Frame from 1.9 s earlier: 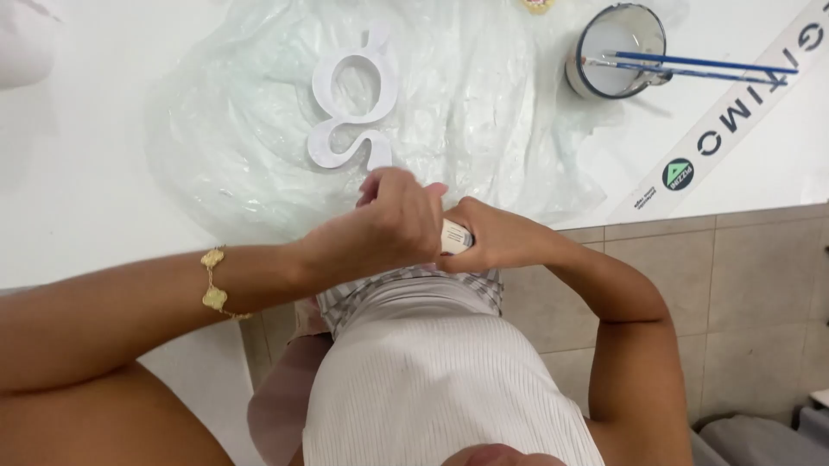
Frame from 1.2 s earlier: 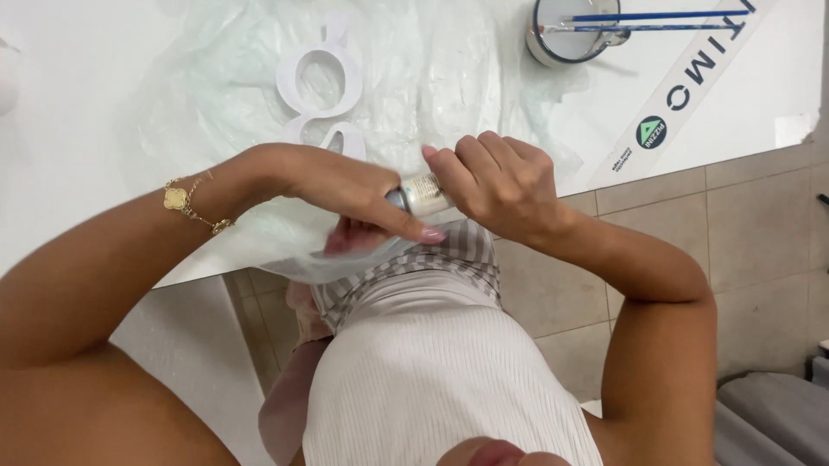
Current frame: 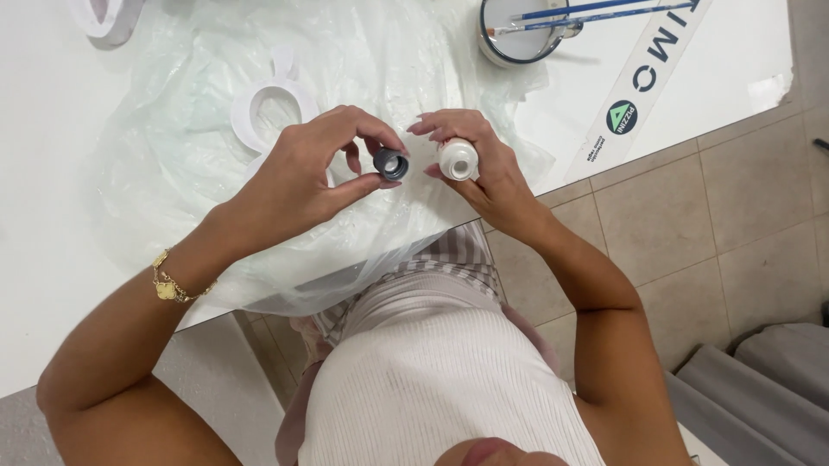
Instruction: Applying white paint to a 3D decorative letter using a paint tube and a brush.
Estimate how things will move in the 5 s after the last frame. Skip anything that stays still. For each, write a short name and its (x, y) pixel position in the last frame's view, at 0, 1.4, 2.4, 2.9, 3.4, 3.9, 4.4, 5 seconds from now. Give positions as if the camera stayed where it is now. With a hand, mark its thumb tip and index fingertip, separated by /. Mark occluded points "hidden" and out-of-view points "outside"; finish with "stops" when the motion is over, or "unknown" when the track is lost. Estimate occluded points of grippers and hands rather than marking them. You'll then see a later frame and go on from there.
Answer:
cream paint bottle: (459, 160) (466, 173) (435, 161) hidden hidden hidden hidden hidden
dark grey bottle cap: (391, 163) (434, 153) hidden hidden hidden hidden hidden hidden
white paint bottle with blue label: hidden hidden hidden hidden hidden hidden (453, 164) (408, 173)
left hand: (395, 180)/(400, 152) (429, 234)/(453, 239) (403, 103)/(360, 146) (396, 152)/(353, 166) (373, 174)/(339, 188) (349, 148)/(334, 105) (379, 104)/(373, 141) (355, 133)/(332, 187)
right hand: (425, 167)/(436, 139) (428, 196)/(442, 152) (416, 173)/(432, 138) unknown

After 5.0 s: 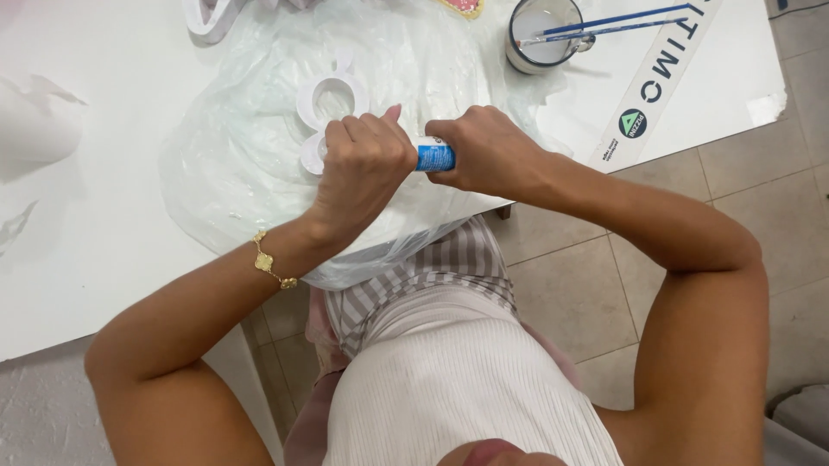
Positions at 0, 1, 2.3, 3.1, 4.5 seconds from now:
white paint bottle with blue label: (435, 155) (432, 146) (408, 167) (463, 90) (475, 65)
white bottle cap: hidden hidden (380, 174) (424, 79) (408, 62)
left hand: (394, 109)/(369, 157) (433, 74)/(369, 123) (391, 194)/(348, 203) (431, 81)/(406, 82) (416, 81)/(418, 45)
right hand: (431, 182)/(424, 140) (419, 195)/(457, 171) (405, 147)/(416, 145) (461, 96)/(452, 83) (452, 76)/(463, 31)

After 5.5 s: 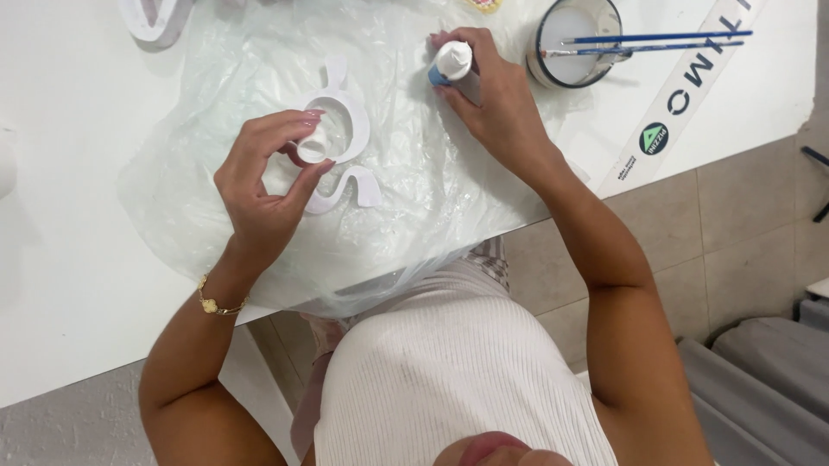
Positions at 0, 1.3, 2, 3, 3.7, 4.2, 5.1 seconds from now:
white paint bottle with blue label: (449, 65) (447, 72) (447, 72) (444, 67) (307, 149) (293, 154) (194, 156)
white bottle cap: (311, 148) (299, 154) (219, 96) (241, 93) stops
blue paintbrush with paint-stained handle: (642, 48) (669, 60) (653, 81) (598, 112) (472, 187) (471, 129) (481, 121)
left hand: (332, 155)/(310, 131) (318, 155)/(295, 138) (238, 105)/(214, 78) (446, 102)/(453, 43) (307, 143)/(302, 122) (297, 150)/(274, 129) (200, 167)/(182, 129)
right hand: (434, 90)/(444, 44) (692, 68)/(677, 53) (687, 106)/(663, 86) (623, 121)/(602, 111) (501, 192)/(477, 184) (510, 110)/(488, 124) (510, 106)/(497, 119)

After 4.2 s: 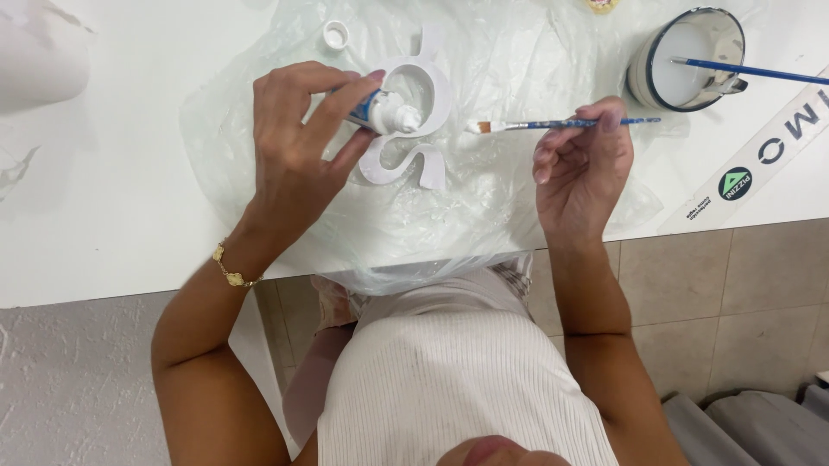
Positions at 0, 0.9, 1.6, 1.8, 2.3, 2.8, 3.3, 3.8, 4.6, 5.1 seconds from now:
white paint bottle with blue label: (377, 110) (270, 92) (254, 93) (248, 84) (278, 77) (276, 70) (275, 77) (265, 76) (280, 92) (280, 92)
left hand: (379, 107)/(370, 77) (271, 105)/(267, 60) (246, 110)/(250, 70) (249, 103)/(236, 45) (296, 98)/(270, 62) (294, 90)/(262, 53) (298, 94)/(275, 58) (290, 87)/(265, 56) (287, 102)/(202, 31) (405, 190)/(360, 151)
right hand: (615, 113)/(582, 123) (610, 109)/(589, 121) (605, 113)/(585, 125) (605, 114)/(585, 125) (598, 116)/(573, 123) (584, 114)/(558, 120) (582, 116)/(558, 123) (584, 117)/(559, 125) (587, 120)/(562, 128) (588, 129)/(562, 132)

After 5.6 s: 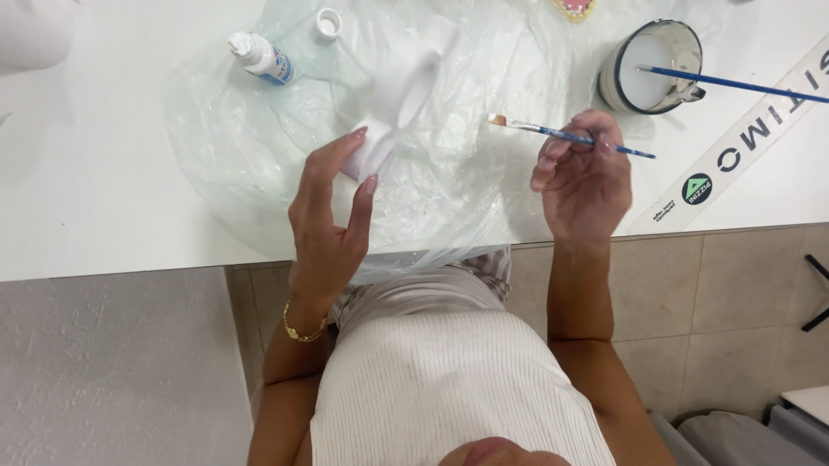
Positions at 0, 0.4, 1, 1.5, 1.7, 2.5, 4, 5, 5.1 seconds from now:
blue paintbrush with paint-stained handle: (574, 137) (573, 174) (513, 144) (540, 133) (538, 123) (518, 111) (519, 185) (589, 158) (582, 171)
white 3D letter g: (395, 110) (420, 136) stops
left hand: (373, 176)/(361, 136) (391, 193)/(386, 169) (385, 177)/(366, 158) (387, 177)/(367, 155) (387, 177)/(367, 155) (381, 174)/(363, 162) (383, 173)/(367, 157) (387, 183)/(384, 183) (390, 181)/(381, 178)
right hand: (608, 140)/(580, 123) (545, 173)/(532, 161) (505, 148)/(481, 151) (509, 139)/(487, 140) (504, 134)/(483, 137) (484, 116)/(469, 124) (493, 170)/(469, 165) (551, 159)/(526, 149) (532, 169)/(518, 162)

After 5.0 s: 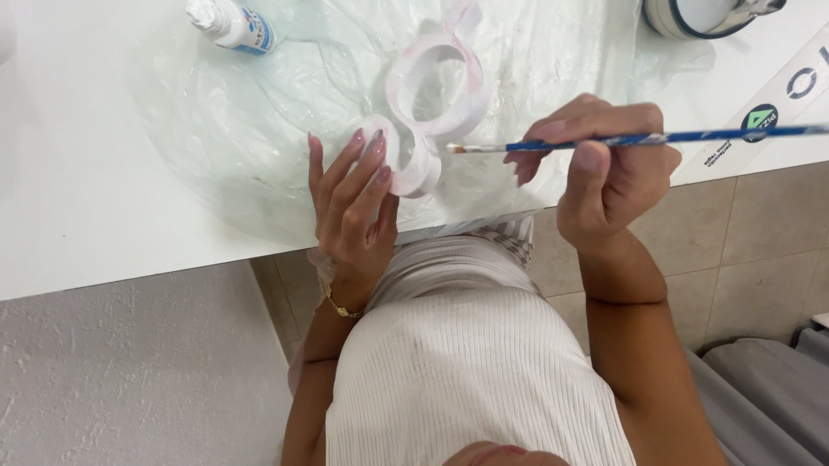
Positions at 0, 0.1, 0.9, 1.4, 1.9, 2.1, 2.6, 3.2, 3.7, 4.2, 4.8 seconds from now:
blue paintbrush with paint-stained handle: (635, 138) (625, 153) (558, 244) (558, 232) (571, 155) (570, 168) (540, 206) (534, 210) (598, 174) (629, 100) (650, 76)
left hand: (392, 172)/(388, 178) (394, 168)/(385, 172) (398, 169)/(387, 160) (399, 166)/(387, 156) (395, 168)/(382, 159) (395, 169)/(381, 160) stops
right hand: (586, 143)/(553, 129) (562, 155)/(543, 144) (497, 228)/(479, 218) (468, 235)/(454, 223) (508, 167)/(489, 152) (515, 164)/(500, 148) (494, 195)/(477, 177) (491, 180)/(481, 183) (507, 140)/(509, 148) (552, 86)/(537, 94) (568, 77)/(535, 83)

